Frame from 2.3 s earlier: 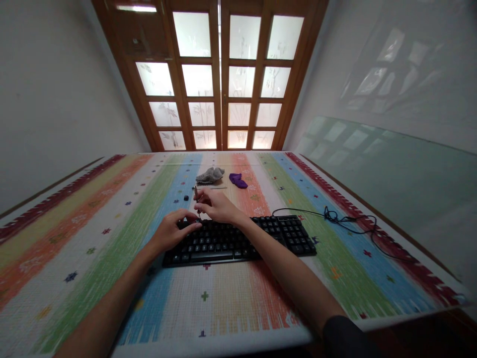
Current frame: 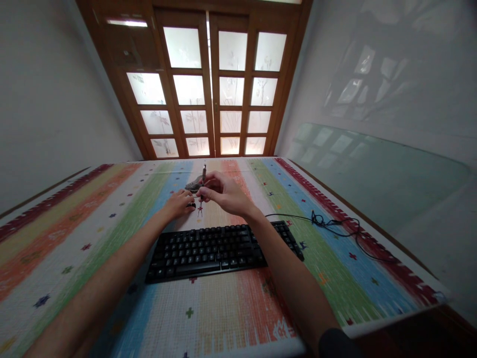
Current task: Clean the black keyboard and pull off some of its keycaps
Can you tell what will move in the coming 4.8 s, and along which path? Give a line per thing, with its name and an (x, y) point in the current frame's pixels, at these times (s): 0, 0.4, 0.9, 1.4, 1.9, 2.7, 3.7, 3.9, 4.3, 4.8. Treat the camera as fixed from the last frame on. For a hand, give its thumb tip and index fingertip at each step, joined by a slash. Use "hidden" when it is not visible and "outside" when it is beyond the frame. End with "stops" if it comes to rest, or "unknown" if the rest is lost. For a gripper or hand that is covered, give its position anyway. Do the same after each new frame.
wire keycap puller: (203, 188) (202, 188) (202, 189) (200, 207) (199, 211) (197, 215) (207, 222) (206, 222) (196, 219) (192, 219)
left hand: (193, 208)/(195, 206) (192, 208)/(195, 206) (192, 208)/(195, 206) (182, 199)/(183, 200) (185, 225)/(188, 228) (175, 220)/(187, 231) (177, 223)/(187, 235) stops
right hand: (197, 192)/(203, 186) (197, 192)/(202, 186) (197, 193)/(202, 187) (194, 208)/(200, 202) (197, 218)/(199, 212) (196, 226)/(198, 218) (205, 231)/(209, 224) (203, 231)/(204, 225) (197, 230)/(192, 226) (194, 226)/(184, 223)

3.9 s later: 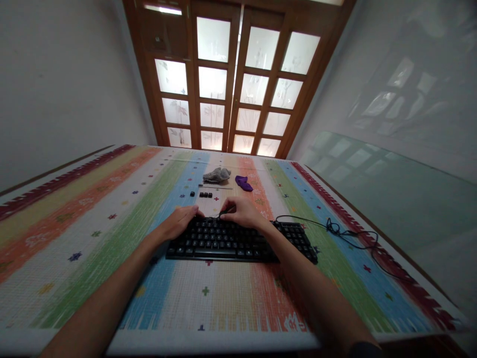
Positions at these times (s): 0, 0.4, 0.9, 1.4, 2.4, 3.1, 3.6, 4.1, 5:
wire keycap puller: (224, 211) (216, 206) (212, 207) (214, 204) (213, 201) (221, 192) (225, 191) (231, 187) (244, 177)
black keycap: hidden hidden hidden hidden (211, 216) (213, 212) (218, 212) (223, 207) (229, 192)
left hand: (199, 207)/(205, 221) (199, 207)/(206, 221) (198, 208)/(205, 221) (198, 208)/(205, 221) (199, 208)/(205, 222) (205, 216)/(204, 222) (218, 219)/(219, 209) (220, 213)/(217, 203) (225, 191)/(220, 193)
right hand: (221, 219)/(223, 214) (215, 217)/(211, 213) (213, 213)/(204, 209) (211, 214)/(204, 193) (209, 205)/(210, 203) (214, 197)/(217, 195) (218, 199)/(219, 195) (225, 194)/(225, 190) (239, 180)/(240, 178)

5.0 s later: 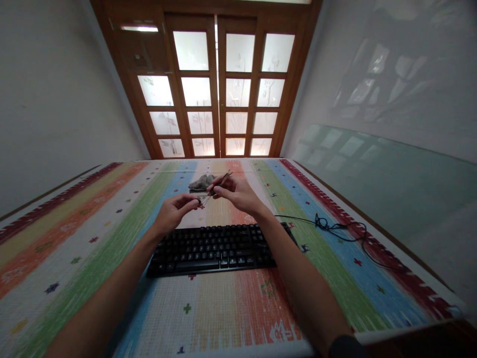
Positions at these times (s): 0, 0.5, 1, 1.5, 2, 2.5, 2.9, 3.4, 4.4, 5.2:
wire keycap puller: (217, 185) (218, 184) (226, 179) (221, 184) (218, 187) (216, 191) (208, 206) (211, 213) (201, 217) (204, 211)
left hand: (200, 201)/(198, 203) (204, 210)/(203, 208) (202, 207)/(201, 205) (202, 207)/(202, 204) (202, 207)/(203, 205) (195, 201)/(199, 195) (197, 226)/(202, 226) (192, 232)/(201, 232) (192, 235)/(201, 235) (192, 235)/(200, 237)
right hand: (211, 189)/(214, 186) (213, 190)/(215, 186) (221, 185)/(223, 181) (215, 192)/(217, 186) (213, 195)/(213, 189) (211, 200)/(212, 194) (203, 217)/(204, 212) (205, 222)/(207, 218) (198, 225)/(198, 222) (201, 215)/(201, 213)

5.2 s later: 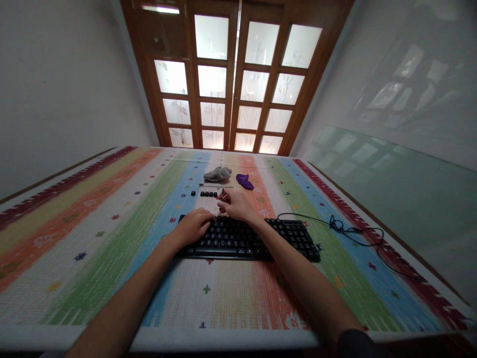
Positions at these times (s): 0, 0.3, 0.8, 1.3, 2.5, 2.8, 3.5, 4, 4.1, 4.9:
wire keycap puller: (221, 201) (221, 201) (223, 199) (227, 196) (229, 195) (232, 194) (231, 197) (232, 196) (233, 195) (245, 185)
black keycap: (220, 218) (220, 218) (219, 217) (221, 215) (222, 219) (221, 217) (223, 219) (224, 218) (223, 216) (221, 203)
left hand: (208, 223)/(215, 225) (208, 222)/(215, 225) (208, 222)/(215, 225) (209, 221)/(216, 221) (223, 226)/(221, 210) (222, 222)/(218, 213) (225, 224)/(221, 218) (223, 222)/(221, 220) (223, 219)/(219, 218) (218, 207)/(222, 207)
right hand: (218, 204)/(218, 202) (218, 204)/(219, 202) (219, 202)/(221, 201) (221, 199)/(226, 196) (225, 204)/(224, 200) (228, 201)/(229, 197) (227, 207)/(228, 203) (227, 206)/(228, 201) (227, 203)/(230, 198) (239, 189)/(242, 186)

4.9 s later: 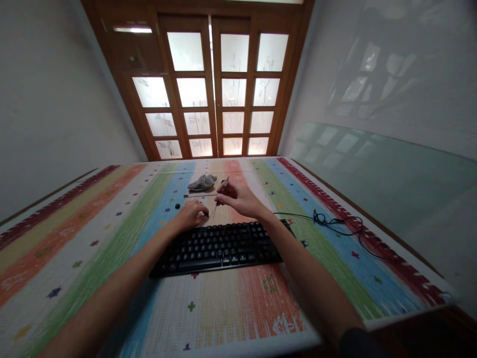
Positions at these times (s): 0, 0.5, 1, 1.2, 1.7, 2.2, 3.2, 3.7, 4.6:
wire keycap puller: (221, 194) (222, 190) (222, 191) (220, 194) (217, 197) (216, 202) (216, 212) (224, 215) (217, 215)
black keycap: (206, 213) (202, 212) (207, 205) stops
left hand: (204, 217)/(208, 217) (200, 217)/(203, 214) (205, 207)/(208, 205) (206, 204)/(208, 204) (206, 204)/(209, 201) (196, 208)/(196, 203) (202, 236)/(206, 236) stops
right hand: (214, 199)/(219, 195) (216, 195)/(222, 192) (215, 197)/(219, 194) (214, 199)/(218, 195) (211, 202)/(214, 199) (211, 209)/(212, 206) (212, 220)/(212, 217) (221, 222)/(220, 221) (213, 223)/(211, 221)

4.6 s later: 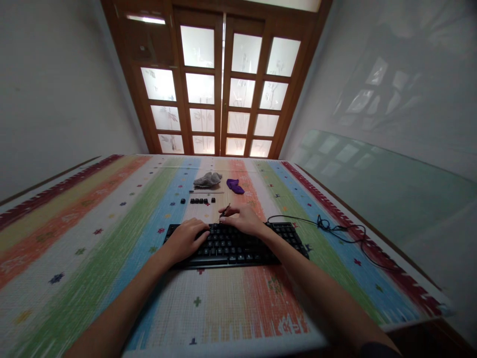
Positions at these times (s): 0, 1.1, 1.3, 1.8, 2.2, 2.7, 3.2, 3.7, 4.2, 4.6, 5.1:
wire keycap puller: (224, 213) (216, 208) (216, 208) (216, 207) (216, 207) (218, 205) (217, 199) (217, 195) stops
left hand: (209, 233)/(211, 233) (209, 233)/(211, 235) (209, 233)/(211, 235) (209, 232)/(211, 235) (209, 232)/(211, 234) (209, 232)/(211, 234) (211, 230)/(213, 227) (215, 221)/(212, 210) (217, 226)/(213, 216) stops
right hand: (220, 220)/(218, 218) (212, 213)/(210, 211) (212, 212)/(211, 211) (212, 212)/(211, 211) (212, 212)/(211, 210) (215, 209)/(212, 209) (214, 205)/(211, 204) (213, 201)/(211, 200) (214, 202)/(212, 201) stops

